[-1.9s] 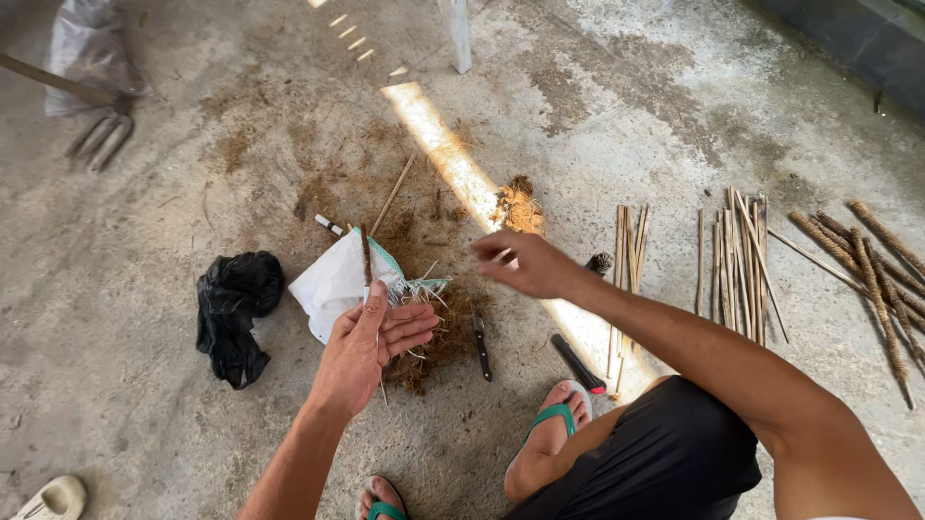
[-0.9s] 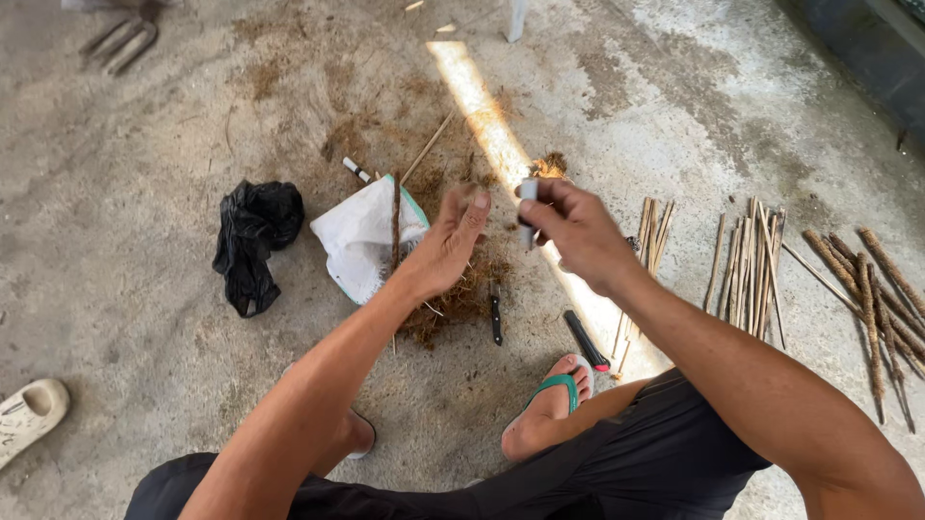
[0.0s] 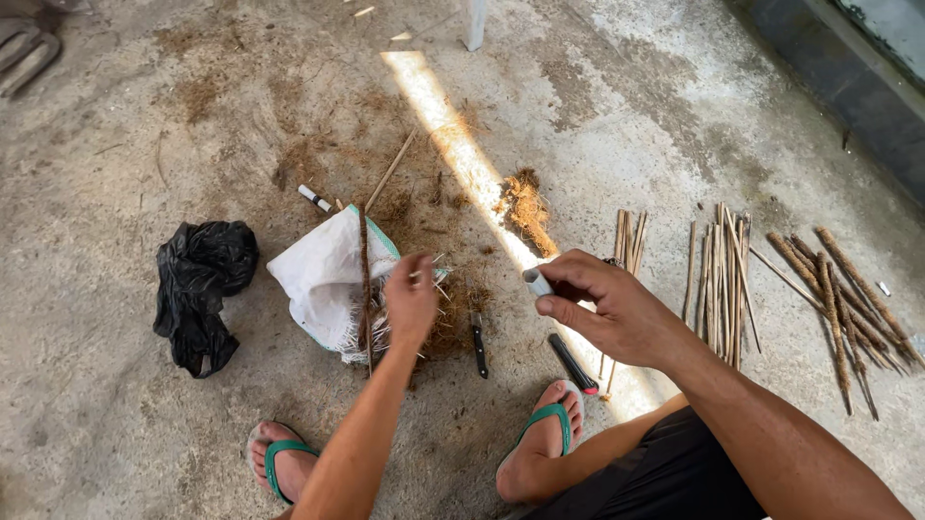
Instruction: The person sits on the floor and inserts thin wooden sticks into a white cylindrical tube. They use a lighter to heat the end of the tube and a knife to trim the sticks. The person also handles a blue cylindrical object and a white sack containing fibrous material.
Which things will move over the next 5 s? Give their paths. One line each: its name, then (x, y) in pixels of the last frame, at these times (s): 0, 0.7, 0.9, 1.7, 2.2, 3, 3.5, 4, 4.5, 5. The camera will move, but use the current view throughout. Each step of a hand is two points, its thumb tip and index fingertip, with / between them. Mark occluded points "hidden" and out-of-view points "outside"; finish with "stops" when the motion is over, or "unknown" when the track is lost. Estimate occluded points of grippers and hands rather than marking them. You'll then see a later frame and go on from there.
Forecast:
white tube with black band: (539, 285) (568, 265) (594, 261) (545, 253) (549, 285) (548, 317) (548, 335) stops
white woven sack with green trim: (331, 277) (331, 277) (331, 277) (331, 277) (331, 277) (331, 277) (331, 277) (331, 277) (336, 264) (345, 183)
fiber-wrapped wooden stick: (366, 286) (366, 286) (366, 286) (366, 286) (366, 286) (331, 304) (314, 407) (337, 416) stops
clump of brown coconut fiber: (442, 318) (442, 318) (442, 318) (442, 318) (442, 318) (442, 318) (442, 318) (410, 329) (392, 329) (393, 335)
left hand: (431, 264)/(432, 257) (537, 296)/(555, 299) (534, 304)/(554, 307) (501, 335)/(495, 320) (353, 331)/(345, 329) (340, 310)/(333, 306) (326, 408)/(319, 414) (349, 348)/(304, 344) (315, 292)/(308, 285) (310, 211)/(304, 191)
right hand: (542, 305)/(527, 284) (576, 278)/(567, 261) (595, 266)/(599, 239) (538, 273)/(528, 254) (564, 300)/(543, 296) (519, 333)/(528, 310) (444, 314)/(447, 298) (424, 357)/(412, 326) (398, 308)/(407, 283) (399, 339)/(393, 305)

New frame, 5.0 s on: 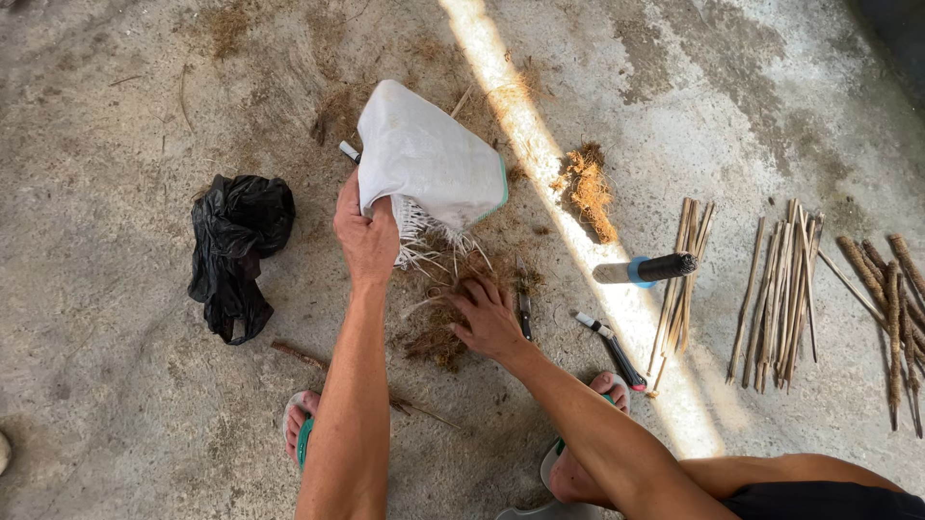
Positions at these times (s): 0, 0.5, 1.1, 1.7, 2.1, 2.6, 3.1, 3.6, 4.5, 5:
white woven sack with green trim: (423, 162) (362, 174) (358, 222) (385, 250) (400, 254) (413, 256) (351, 247) (398, 223) (411, 212) (448, 225)
clump of brown coconut fiber: (441, 321) (439, 314) (460, 335) (460, 335) (460, 335) (460, 335) (460, 335) (448, 340) stops
left hand: (378, 189)/(373, 165) (312, 188)/(306, 177) (312, 223)/(289, 219) (338, 228)/(294, 236) (358, 242)/(311, 251) (368, 240)/(331, 253) (308, 227)/(268, 233) (364, 198)/(337, 189) (386, 224)/(348, 191) (426, 244)/(385, 201)
right hand: (450, 328)/(446, 292) (449, 303)/(463, 283) (465, 290)/(458, 281) (484, 314)/(495, 287) (499, 322)/(528, 296) (484, 320)/(488, 310) (517, 324)/(517, 319) (449, 320)/(456, 292) (461, 294)/(459, 283) (448, 306)/(451, 281)

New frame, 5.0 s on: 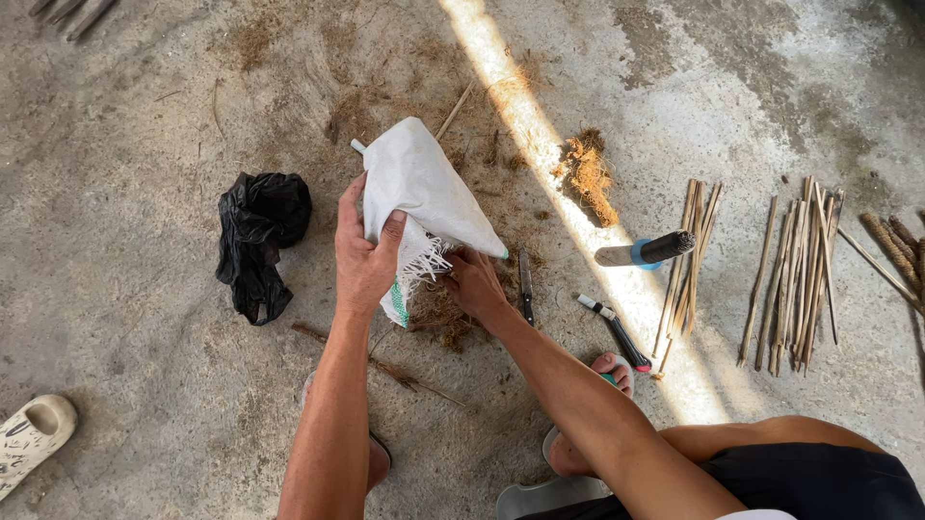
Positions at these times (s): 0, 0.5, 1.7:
white woven sack with green trim: (423, 195) (363, 225) (348, 263)
left hand: (402, 212)/(366, 176) (330, 223)/(280, 217) (408, 309)/(401, 305)

